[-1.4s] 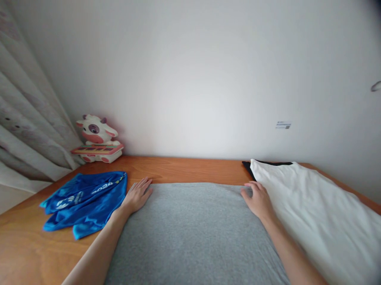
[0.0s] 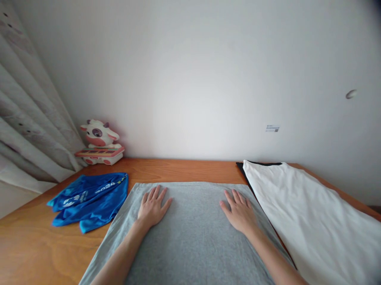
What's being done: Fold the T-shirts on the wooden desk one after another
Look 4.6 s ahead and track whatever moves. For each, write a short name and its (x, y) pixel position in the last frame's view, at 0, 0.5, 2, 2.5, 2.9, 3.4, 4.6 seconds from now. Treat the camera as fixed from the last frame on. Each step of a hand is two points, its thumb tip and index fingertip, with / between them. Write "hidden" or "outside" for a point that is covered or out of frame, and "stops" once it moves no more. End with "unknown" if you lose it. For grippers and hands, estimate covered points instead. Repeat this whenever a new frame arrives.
left hand: (169, 200)/(165, 189) (189, 241)/(190, 216) (183, 257)/(185, 230) (136, 266)/(136, 232) (122, 273)/(129, 242) (238, 263)/(245, 239) (257, 204)/(253, 193)
right hand: (221, 203)/(226, 191) (190, 254)/(191, 218) (195, 259)/(193, 232) (230, 268)/(229, 235) (224, 272)/(228, 238) outside/(237, 258) (255, 283)/(260, 253)

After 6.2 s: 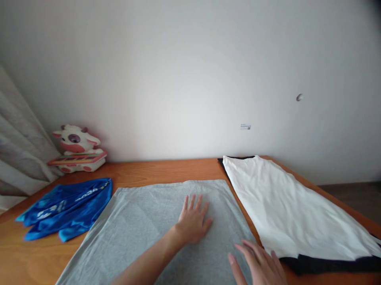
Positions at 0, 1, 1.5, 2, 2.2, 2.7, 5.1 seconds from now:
left hand: (213, 219)/(210, 203) (184, 193)/(186, 186) (173, 196)/(174, 188) (133, 197)/(135, 191) (131, 195)/(134, 190) (132, 198)/(136, 191) (98, 282)/(100, 258)
right hand: (224, 257)/(228, 241) (192, 190)/(189, 185) (186, 196)/(189, 185) (187, 196)/(190, 186) (185, 195)/(187, 186) (143, 206)/(149, 194) (106, 223)/(111, 218)

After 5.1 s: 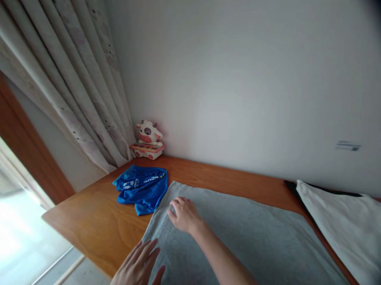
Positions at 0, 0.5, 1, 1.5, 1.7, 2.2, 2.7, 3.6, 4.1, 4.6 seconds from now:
gray T-shirt: (229, 239) (229, 239) (229, 239) (229, 239) (229, 239) (229, 239) (228, 233) (233, 232) (256, 242) outside
left hand: (167, 268)/(168, 244) (203, 250)/(209, 225) (185, 224)/(184, 206) (231, 219)/(232, 207) (218, 210)/(211, 196) (184, 195)/(179, 187) (186, 193)/(180, 190) (185, 193)/(179, 193) (191, 189)/(190, 190) unknown
right hand: (170, 210)/(171, 206) (271, 240)/(275, 224) (284, 242)/(285, 226) (234, 230)/(229, 215) (245, 225)/(247, 211) (264, 218)/(271, 209) (278, 221)/(282, 217) (286, 227)/(286, 223) (315, 249)/(308, 243) unknown

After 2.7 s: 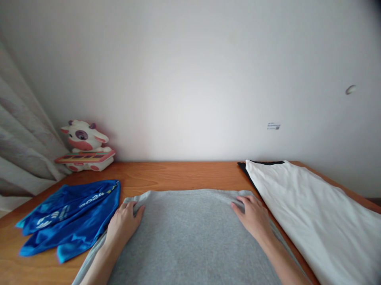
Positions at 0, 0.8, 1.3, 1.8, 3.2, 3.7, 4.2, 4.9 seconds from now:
gray T-shirt: (189, 237) (189, 234) (200, 237) outside (341, 233) stops
blue printed T-shirt: (73, 218) (73, 218) (73, 218) (73, 218) (73, 218) (73, 218) (73, 218) (154, 227)
left hand: (142, 205)/(136, 203) (140, 206)/(135, 207) (148, 199)/(148, 200) unknown
right hand: (235, 204)/(238, 199) (240, 209)/(240, 204) (260, 223)/(255, 219) outside (269, 238)/(263, 240) (220, 219)/(217, 209) (221, 223)/(218, 213) (222, 221)/(219, 214)

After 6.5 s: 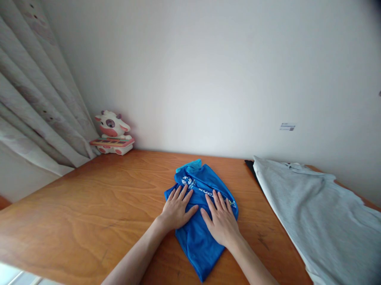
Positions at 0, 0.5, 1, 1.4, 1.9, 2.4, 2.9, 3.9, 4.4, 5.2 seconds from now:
blue printed T-shirt: (202, 215) (201, 219) (199, 220) (197, 216) (199, 221) (199, 224) (198, 224) (199, 223) (203, 220) (201, 221)
left hand: (197, 209)/(193, 191) (192, 208)/(191, 192) (177, 193)/(181, 189) (164, 179)/(164, 181) (178, 191)/(182, 189) (185, 205)/(195, 203) (182, 209)/(197, 211) (192, 210)/(192, 208) (183, 210)/(189, 194) (168, 187)/(169, 186)
right hand: (202, 210)/(206, 195) (197, 229)/(203, 210) (213, 191)/(213, 186) (231, 185)/(230, 186) (221, 194)/(219, 189) (207, 208)/(201, 204) (204, 214)/(193, 209) (218, 202)/(210, 201) (221, 197)/(226, 208) (228, 194)/(227, 192)

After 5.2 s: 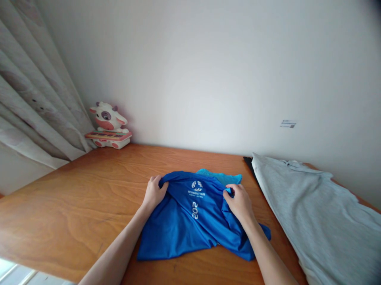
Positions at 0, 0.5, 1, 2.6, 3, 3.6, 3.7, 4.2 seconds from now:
blue printed T-shirt: (198, 215) (197, 213) (197, 214) (199, 216) (200, 203) (198, 223) (195, 222) (194, 221)
left hand: (166, 182)/(166, 181) (165, 176)/(162, 178) (162, 177)/(162, 183) (196, 222)/(194, 203) (172, 190)/(169, 193) (193, 203)/(191, 212) (190, 198)/(189, 187) (179, 188)/(177, 196)
right hand: (226, 190)/(225, 188) (235, 181)/(236, 180) (236, 179)/(234, 180) (219, 187)/(211, 182) (246, 181)/(237, 180) (211, 200)/(209, 199) (213, 199)/(212, 201) (221, 190)/(219, 184)

